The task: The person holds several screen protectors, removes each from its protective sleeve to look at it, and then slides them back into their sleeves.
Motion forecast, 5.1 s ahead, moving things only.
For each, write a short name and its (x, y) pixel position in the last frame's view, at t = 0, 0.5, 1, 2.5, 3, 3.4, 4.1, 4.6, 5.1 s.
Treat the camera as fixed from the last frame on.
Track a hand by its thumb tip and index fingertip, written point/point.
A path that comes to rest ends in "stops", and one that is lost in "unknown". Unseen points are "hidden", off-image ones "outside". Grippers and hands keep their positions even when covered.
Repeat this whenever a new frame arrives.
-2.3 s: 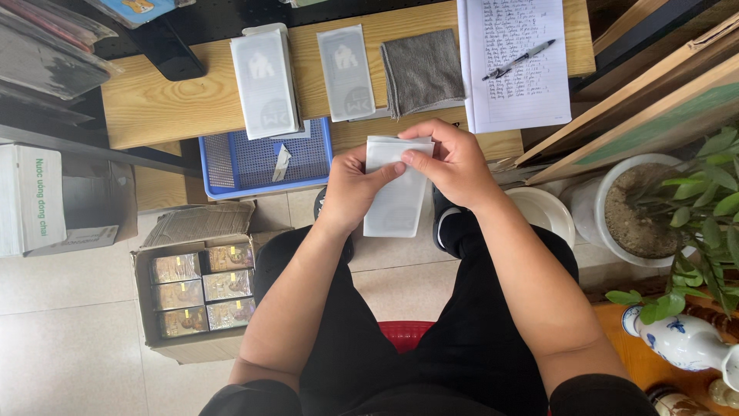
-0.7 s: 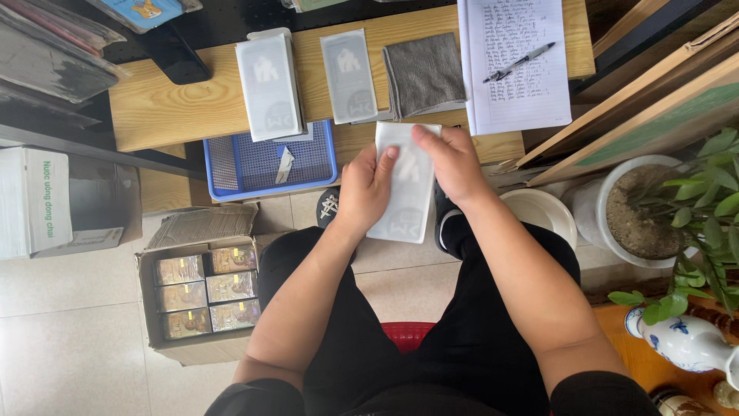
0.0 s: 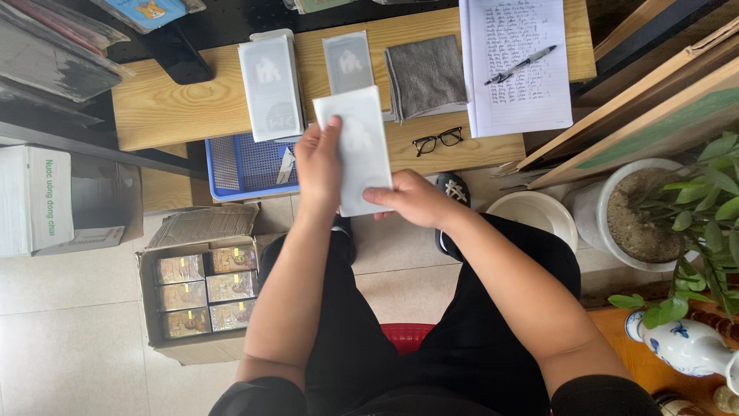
screen protector in white sleeve: (357, 151) (372, 126) (271, 91) stops
white translucent sleeve: (348, 62) (348, 62) (348, 62) (365, 79) (384, 101) (330, 156) (337, 159) (329, 163) (416, 212)
black screen protector with gorilla logo: hidden hidden hidden hidden hidden hidden (356, 138) (352, 129) (426, 174)
left hand: (334, 123)/(348, 136) (357, 153)/(337, 117) (263, 120)/(257, 106) (354, 120)/(360, 125) (370, 147)/(375, 145) (300, 135)/(389, 131) (309, 136)/(399, 143) (317, 130)/(391, 133) (389, 161)/(459, 190)
right hand: (353, 198)/(356, 211) (368, 167)/(369, 191) (375, 176)/(373, 189) (380, 177)/(377, 179) (390, 149)/(390, 162) (367, 199)/(373, 213) (368, 191)/(367, 192) (396, 169)/(390, 175) (471, 144)/(418, 109)

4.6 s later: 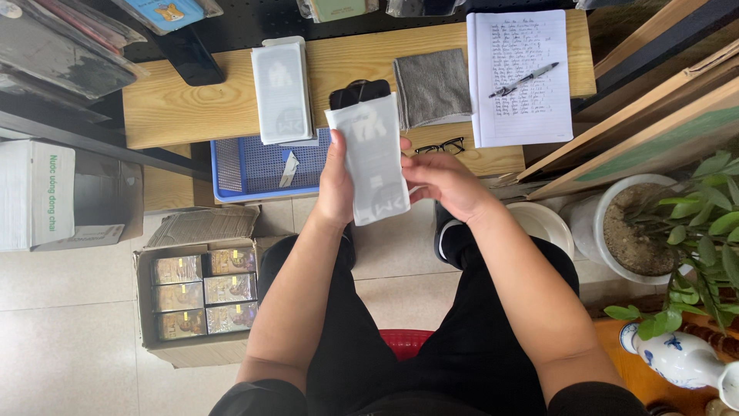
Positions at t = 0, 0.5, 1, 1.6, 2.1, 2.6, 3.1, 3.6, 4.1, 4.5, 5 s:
white translucent sleeve: (369, 159) (428, 214) (435, 218) (448, 227) (438, 226) (416, 259) (373, 175) (332, 119) (291, 111) (348, 123) (380, 141)
black screen protector with gorilla logo: (366, 133) (436, 179) (456, 152) (514, 125) (496, 134) (420, 196) (406, 185) (372, 164) (337, 148) (380, 171) (399, 190)
left hand: (333, 133)/(402, 139) (400, 165)/(466, 196) (412, 179)/(476, 210) (434, 200)/(486, 215) (427, 187)/(484, 207) (392, 151)/(457, 173) (374, 147)/(435, 155) (334, 129)/(391, 128) (293, 123)/(351, 115) (349, 131)/(404, 138) (382, 157)/(428, 171)
right hand: (404, 174)/(398, 180) (481, 152)/(430, 116) (510, 142)/(454, 104) (587, 94)/(550, 64) (565, 94)/(524, 71) (455, 136)/(421, 124) (432, 163)/(418, 121) (384, 217)/(359, 182) (358, 260)/(334, 225) (388, 214)/(360, 181) (429, 176)/(423, 121)

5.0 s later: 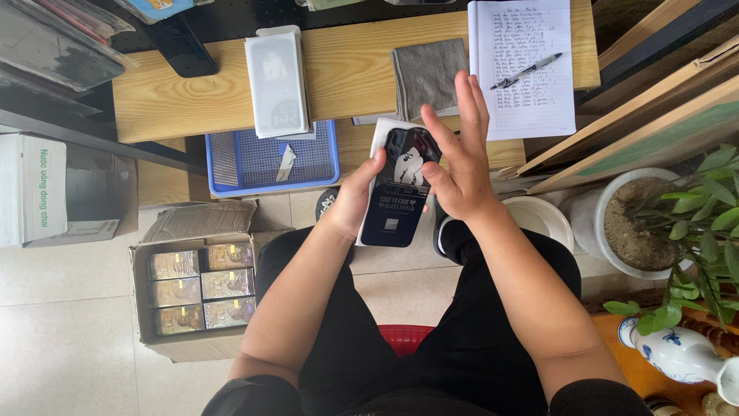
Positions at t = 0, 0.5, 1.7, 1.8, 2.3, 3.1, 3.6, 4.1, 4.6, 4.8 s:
white translucent sleeve: (380, 136) (308, 100) (380, 128) (376, 126) (360, 121) (327, 112) (308, 112) stops
black screen protector with gorilla logo: (400, 187) (349, 148) (396, 182) (393, 179) (390, 172) (373, 158) (359, 151) stops
left hand: (382, 153)/(429, 167) (307, 114)/(372, 119) (380, 140)/(426, 148) (375, 145)/(420, 154) (359, 137)/(412, 141) (337, 129)/(392, 124) (316, 127)/(382, 113) (306, 130)/(367, 115) stops
right hand: (431, 172)/(424, 115) (353, 262)/(327, 223) (406, 175)/(401, 125) (409, 169)/(404, 122) (414, 157)/(420, 108) (403, 169)/(398, 127) (400, 176)/(388, 144) stops

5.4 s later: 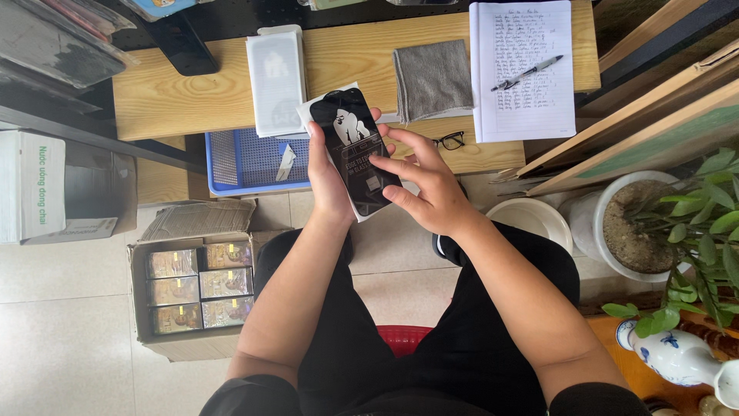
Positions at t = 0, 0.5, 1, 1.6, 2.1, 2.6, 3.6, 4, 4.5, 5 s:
white translucent sleeve: (304, 112) (305, 112) (303, 113) (284, 113) (306, 102) (361, 117) (396, 149) (387, 158) (398, 141) (403, 148)
black screen protector with gorilla logo: (354, 151) (356, 151) (355, 151) (337, 141) (349, 146) (385, 170) (405, 144) (455, 166) (477, 158) (494, 139)
left hand: (311, 131)/(375, 115) (312, 130)/(373, 116) (314, 133)/(365, 117) (291, 124)/(340, 104) (311, 117)/(372, 112) (353, 122)/(404, 135) (415, 159)/(413, 124) (379, 144)/(391, 153) (393, 151)/(389, 159) (396, 156)/(396, 150)
right hand: (383, 193)/(370, 162) (382, 192)/(368, 159) (377, 196)/(364, 164) (354, 243)/(333, 206) (359, 255)/(333, 224) (388, 210)/(359, 174) (420, 152)/(421, 113) (507, 120)/(462, 93) (532, 107)/(473, 87) (564, 100)/(513, 87)

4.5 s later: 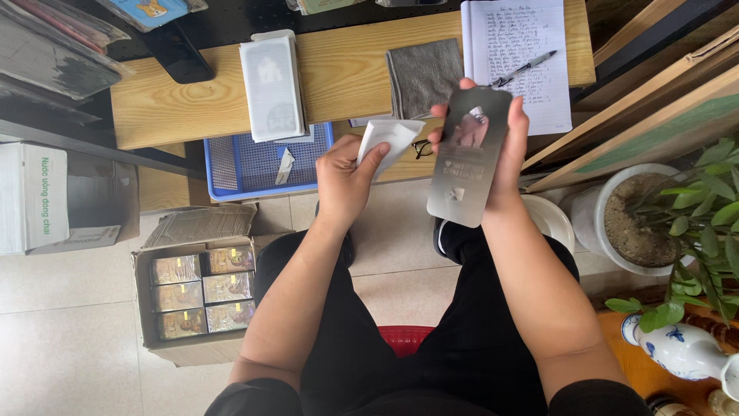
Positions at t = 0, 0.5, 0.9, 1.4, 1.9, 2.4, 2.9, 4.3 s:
white translucent sleeve: (390, 142) (395, 148) (392, 151) (395, 152) (402, 157) (406, 165) (399, 171) (398, 165)
black screen protector with gorilla logo: (469, 156) (486, 136) (452, 173) (445, 177) (444, 176) (451, 168) (482, 128) (463, 129)
left hand: (385, 152)/(382, 160) (389, 157)/(389, 150) (389, 154)/(392, 152) (390, 158)/(394, 156) (397, 168)/(400, 165) (396, 174)/(406, 154) (403, 167)/(392, 174) (401, 169)/(404, 164)
right hand: (521, 104)/(463, 85) (553, 95)/(502, 84) (495, 124)/(451, 104) (477, 136)/(443, 110) (471, 132)/(442, 111) (490, 120)/(456, 102) (554, 96)/(516, 87) (536, 93)/(515, 95)

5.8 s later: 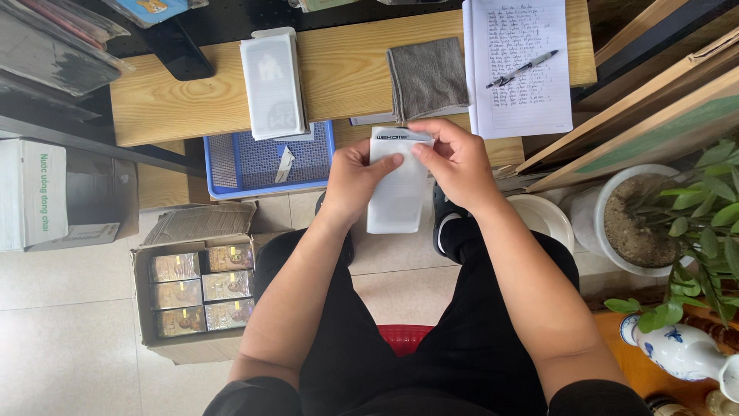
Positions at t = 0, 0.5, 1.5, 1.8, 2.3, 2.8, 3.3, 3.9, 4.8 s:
white translucent sleeve: (397, 181) (384, 173) (402, 170) (369, 124) (263, 85) stops
left hand: (409, 163)/(402, 156) (379, 138)/(377, 143) (404, 155)/(392, 140) (364, 141)/(335, 92) (277, 109)/(261, 100) (208, 80)/(186, 72) (208, 77)/(162, 69) (214, 60)/(139, 58) (271, 91)/(245, 88)
right hand: (415, 152)/(411, 133) (388, 164)/(393, 144) (408, 135)/(399, 160) (419, 127)/(404, 135) (381, 167)/(380, 163) (377, 188)/(379, 179) (362, 206)/(362, 195) (360, 218)/(360, 206) (301, 132)/(315, 110)

